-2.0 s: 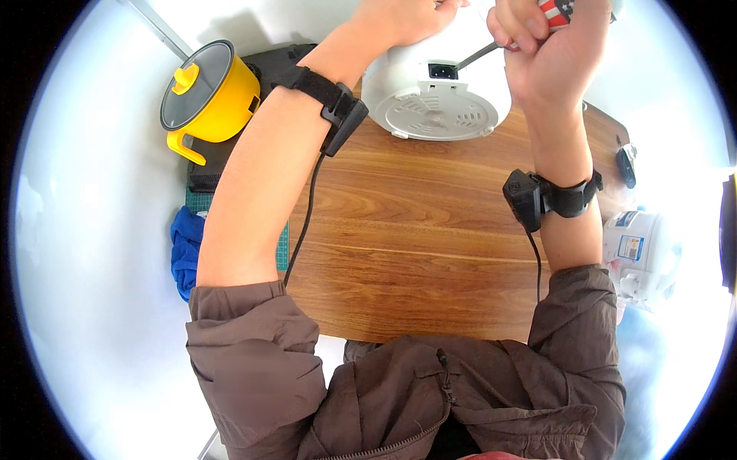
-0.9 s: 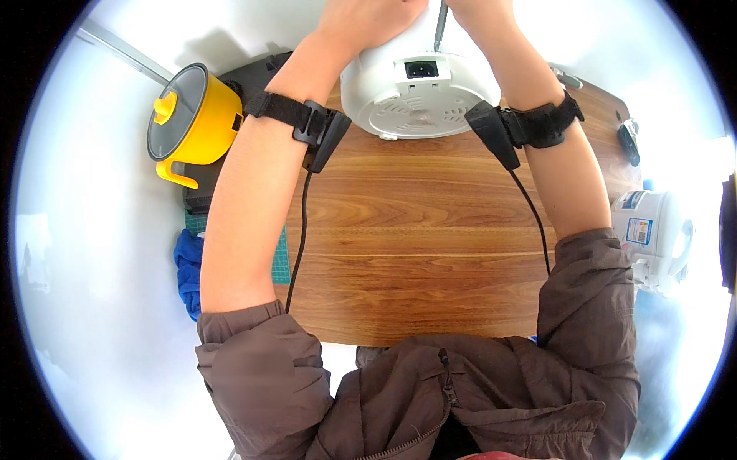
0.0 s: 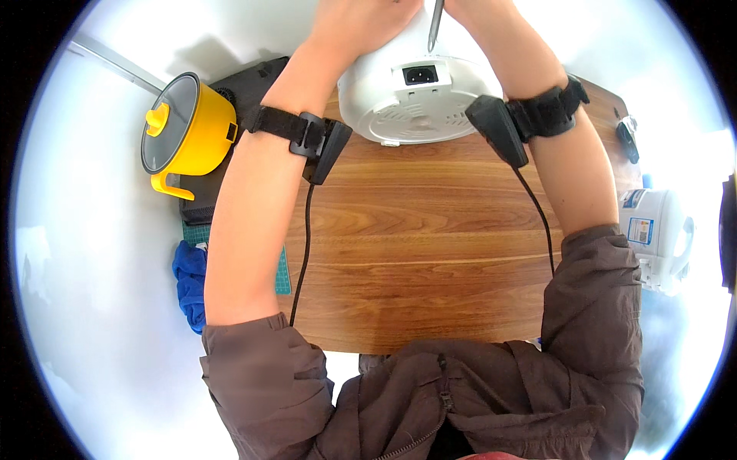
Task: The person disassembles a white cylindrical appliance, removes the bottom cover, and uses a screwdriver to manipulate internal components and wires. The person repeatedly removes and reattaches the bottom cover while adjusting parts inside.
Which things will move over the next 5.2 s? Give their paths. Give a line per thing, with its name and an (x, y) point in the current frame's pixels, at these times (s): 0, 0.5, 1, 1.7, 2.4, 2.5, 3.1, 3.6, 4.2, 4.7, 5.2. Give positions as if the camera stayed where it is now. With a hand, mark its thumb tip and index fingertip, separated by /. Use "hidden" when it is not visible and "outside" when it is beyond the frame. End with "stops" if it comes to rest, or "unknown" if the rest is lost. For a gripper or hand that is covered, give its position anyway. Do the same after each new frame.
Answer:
white rice cooker body: (420, 38) (415, 36) (415, 33) (410, 34) (431, 44) (435, 43) (472, 60) (465, 52) (414, 113) stops
round white bottom cover: (419, 115) (419, 115) (423, 115) (407, 118) (407, 126) (409, 126) (418, 137) (411, 135) (407, 128) (404, 150) (438, 221)
flag-pattern screwdriver: (439, 9) (434, 7) (451, 5) (541, 33) (492, 43) (499, 41) (506, 60) (534, 66) (526, 138) (514, 152) (513, 157)
left hand: outside outside/(404, 3) outside (360, 1)/outside outside outside (461, 23)/(454, 0) (451, 18)/outside outside (381, 191)/(364, 159) (425, 278)/(417, 281)
right hand: outside outside outside outside/(582, 1) outside (529, 0)/(523, 7) (537, 23)/(531, 31) (542, 38)/(535, 46) (498, 132)/(511, 115) (492, 143)/(494, 136) (496, 144)/(493, 145)

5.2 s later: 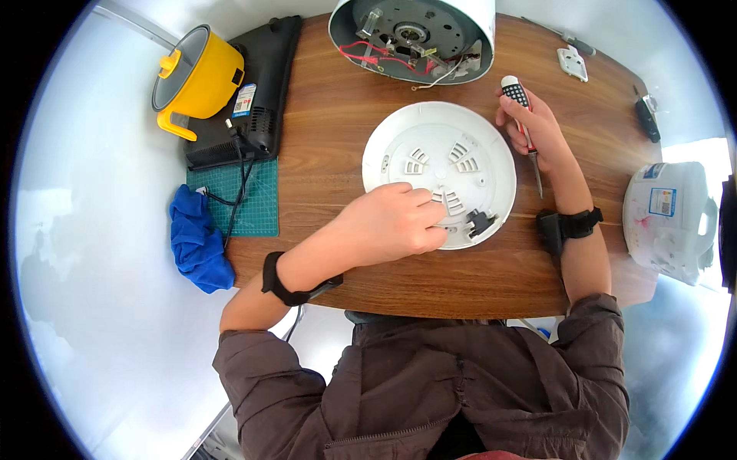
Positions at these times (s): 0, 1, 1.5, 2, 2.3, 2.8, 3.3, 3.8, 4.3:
flag-pattern screwdriver: (521, 113) (516, 109) (516, 108) (515, 108) (515, 109) (514, 109) (514, 108) (519, 108) (509, 101)
small white plastic piece: hidden (419, 113) (438, 113) (436, 100) (447, 112) (457, 125) (451, 115) (452, 127) (462, 115)
left hand: (421, 234)/(412, 235) (427, 127)/(438, 113) (444, 116)/(449, 110) (433, 100)/(439, 95) (436, 110)/(438, 107) (445, 127)/(444, 123) (446, 124)/(441, 115) (454, 135)/(445, 124) (454, 125)/(447, 116)
right hand: (502, 97)/(500, 102) (495, 96)/(502, 104) (494, 99)/(501, 104) (494, 98)/(502, 105) (493, 99)/(500, 104) (493, 98)/(500, 105) (493, 99)/(500, 105) (497, 97)/(506, 93) (499, 108)/(500, 83)

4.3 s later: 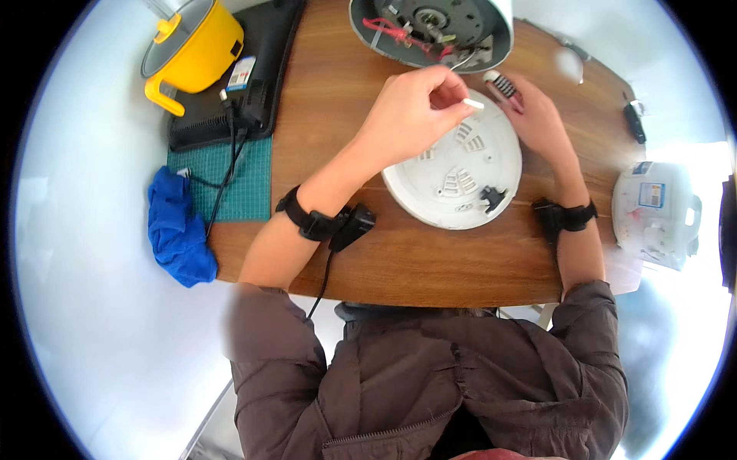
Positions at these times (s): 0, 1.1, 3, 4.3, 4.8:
white rice cooker body: (432, 25) (432, 25) (432, 25) (433, 38) (456, 32)
small white plastic piece: (473, 103) (496, 123) (503, 126) (486, 75) (480, 69)
left hand: (465, 113)/(457, 104) (481, 117)/(482, 115) (486, 126)/(487, 116) (371, 51)/(352, 44) (384, 41)/(379, 54)
right hand: (500, 104)/(502, 81) (511, 123)/(499, 131) (511, 135)/(506, 138) (493, 82)/(495, 78) (494, 81)/(486, 77)

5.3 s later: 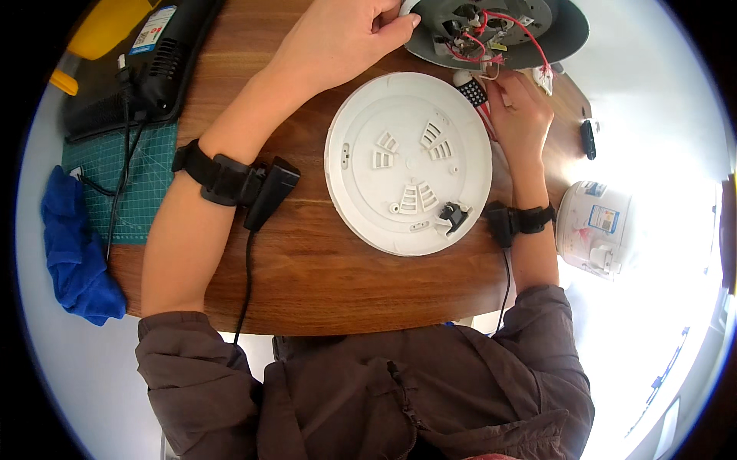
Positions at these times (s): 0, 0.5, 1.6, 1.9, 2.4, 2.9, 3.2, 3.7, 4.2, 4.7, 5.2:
white rice cooker body: (493, 23) (497, 38) (481, 36) (484, 35) (488, 37) (485, 21) (483, 26) (488, 26) (489, 26) (488, 25) (485, 15)
small white plastic piece: hidden hidden (536, 61) (500, 47) (512, 49) (509, 27) (512, 28) (510, 28) (505, 29) (509, 32) (544, 35)
left hand: (417, 18)/(387, 25) (408, 30)/(383, 46) (394, 19)/(368, 44) (396, 20)/(370, 43) (397, 22)/(375, 42) (395, 24)/(367, 46) (395, 23)/(367, 46) (397, 25)/(370, 44) (400, 24)/(372, 42) (395, 23)/(370, 43) (392, 25)/(366, 45)
right hand: (487, 80)/(491, 76) (483, 73)/(492, 69) (532, 71)/(537, 67) (501, 59)/(506, 55) (513, 60)/(523, 55) (513, 42)/(521, 31) (520, 40)/(528, 32) (513, 41)/(520, 30) (511, 41)/(521, 34) (510, 43)/(521, 31) (537, 47)/(555, 38)

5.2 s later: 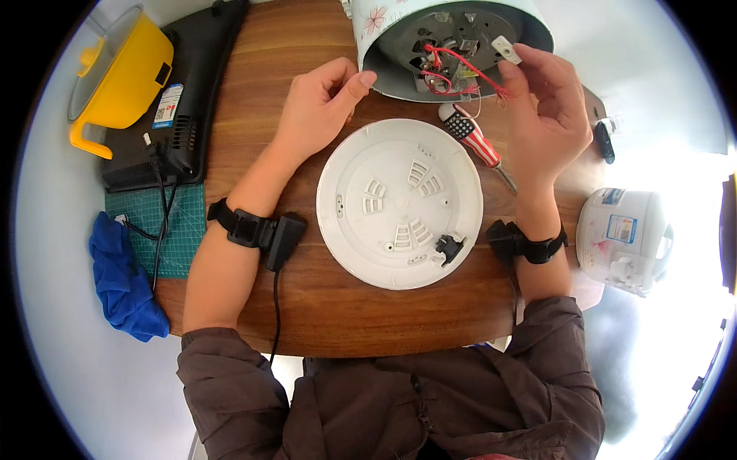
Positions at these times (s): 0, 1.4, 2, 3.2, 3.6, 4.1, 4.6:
white rice cooker body: (449, 44) (438, 48) (439, 53) (419, 52) (422, 50) (406, 45) (392, 42)
small white plastic piece: (506, 49) (503, 25) hidden hidden (516, 75) (505, 85) (527, 60)
left hand: (369, 75)/(355, 96) (363, 73)/(354, 94) (356, 72)/(347, 80) (344, 63)/(336, 39) (354, 69)/(333, 37) (326, 63)/(332, 46) (317, 61)/(333, 51)
right hand: (502, 64)/(515, 49) (516, 39)/(524, 31) (548, 47)/(566, 40) (569, 42)/(572, 39) (535, 78)/(535, 71) (526, 89)/(520, 75) (538, 67)/(538, 55)

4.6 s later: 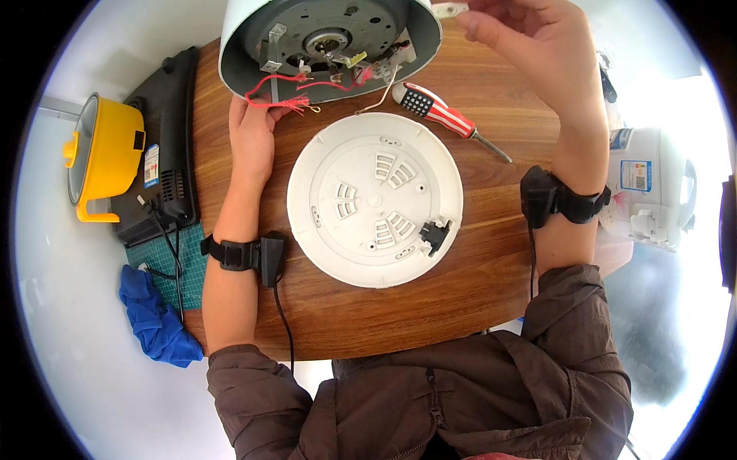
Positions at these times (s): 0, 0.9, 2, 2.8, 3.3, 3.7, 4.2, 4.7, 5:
white rice cooker body: (329, 41) (332, 44) (332, 24) (341, 5) (363, 12) (355, 15) (350, 21) (347, 21) (355, 21)
small white plastic piece: (449, 10) hidden outside outside outside outside outside stops
left hand: (263, 86)/(277, 70) (271, 85)/(274, 71) (252, 66)/(273, 61) (288, 86)/(250, 57) (310, 87)/(259, 53) (304, 90)/(259, 55) (298, 91)/(252, 58) stops
right hand: (464, 13)/outside outside outside outside outside outside outside outside outside

